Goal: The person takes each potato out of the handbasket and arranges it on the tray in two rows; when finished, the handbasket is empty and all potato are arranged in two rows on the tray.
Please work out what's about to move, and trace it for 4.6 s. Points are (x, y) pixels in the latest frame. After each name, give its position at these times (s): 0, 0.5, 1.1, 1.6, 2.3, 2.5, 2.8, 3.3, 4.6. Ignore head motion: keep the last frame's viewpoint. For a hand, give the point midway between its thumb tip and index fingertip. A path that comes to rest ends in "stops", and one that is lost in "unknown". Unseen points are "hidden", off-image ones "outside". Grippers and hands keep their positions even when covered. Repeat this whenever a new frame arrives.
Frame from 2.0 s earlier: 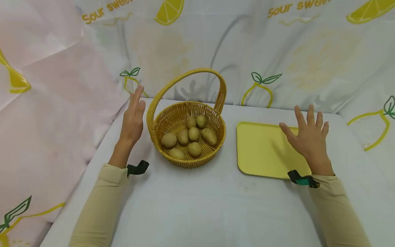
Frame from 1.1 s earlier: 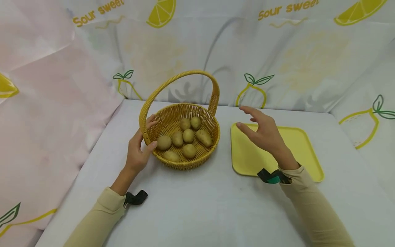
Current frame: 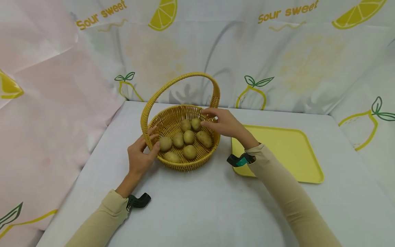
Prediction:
small oval potato: (186, 126) (186, 126) (186, 126) (186, 126) (184, 126) (183, 126) (181, 124) (184, 116) (202, 118)
right hand: (197, 118) (187, 116) (183, 118) (178, 118) (180, 126) (178, 126) (176, 124) (178, 118) (197, 118)

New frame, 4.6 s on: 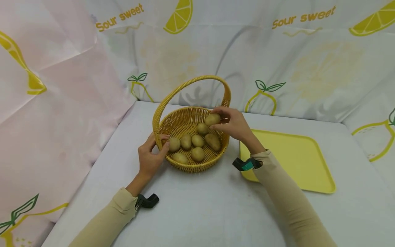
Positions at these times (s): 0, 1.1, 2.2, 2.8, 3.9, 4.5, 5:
small oval potato: (213, 120) (242, 125) (255, 133) (253, 137) stops
right hand: (207, 120) (237, 126) (251, 133) (250, 137) (246, 129) (224, 125) (206, 125)

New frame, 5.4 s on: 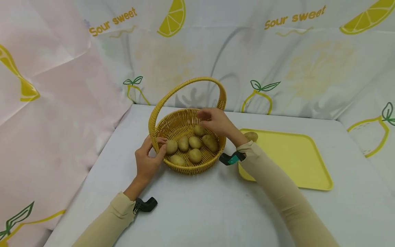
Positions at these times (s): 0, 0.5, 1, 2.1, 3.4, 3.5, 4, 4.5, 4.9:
small round potato: (199, 130) (199, 130) (199, 130) (196, 127) (200, 122) (201, 122) (207, 122) (215, 123) (222, 125)
right hand: (195, 119) (188, 121) (192, 126) (189, 127) (194, 121) (195, 121) (201, 121) (209, 123) (216, 125)

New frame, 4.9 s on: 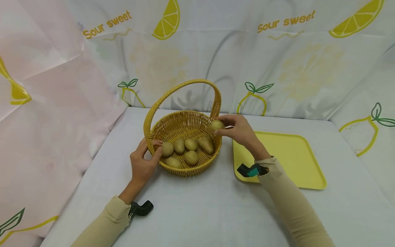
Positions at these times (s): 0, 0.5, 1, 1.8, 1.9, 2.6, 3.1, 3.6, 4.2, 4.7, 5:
small round potato: (217, 126) (225, 128) (233, 129) (243, 128) (245, 128) (256, 130) (262, 133) (263, 136) stops
right hand: (211, 126) (220, 128) (228, 129) (238, 129) (240, 129) (251, 130) (258, 132) (259, 136) stops

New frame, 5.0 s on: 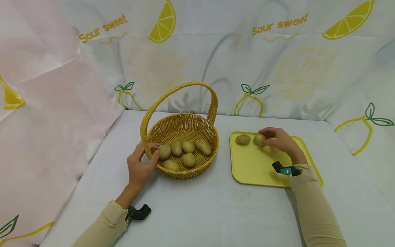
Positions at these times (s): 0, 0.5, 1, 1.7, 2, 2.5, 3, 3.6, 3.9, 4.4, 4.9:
right hand: (257, 138) (249, 127) (218, 125) (184, 128) (176, 131) (169, 136) (170, 141) (174, 147) (173, 149) (173, 148) (171, 143)

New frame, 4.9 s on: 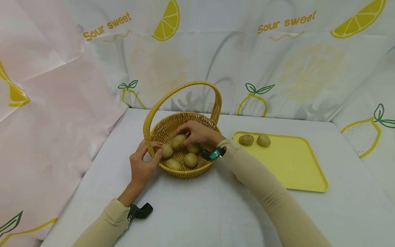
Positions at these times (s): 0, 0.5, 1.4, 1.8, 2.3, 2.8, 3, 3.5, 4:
oblong potato: (179, 143) (179, 139) (185, 131) (190, 132) (196, 132) (203, 131) (206, 132) (212, 134) (220, 135)
right hand: (174, 142) (174, 138) (179, 131) (185, 131) (191, 131) (199, 131) (200, 132) (207, 134) (215, 135)

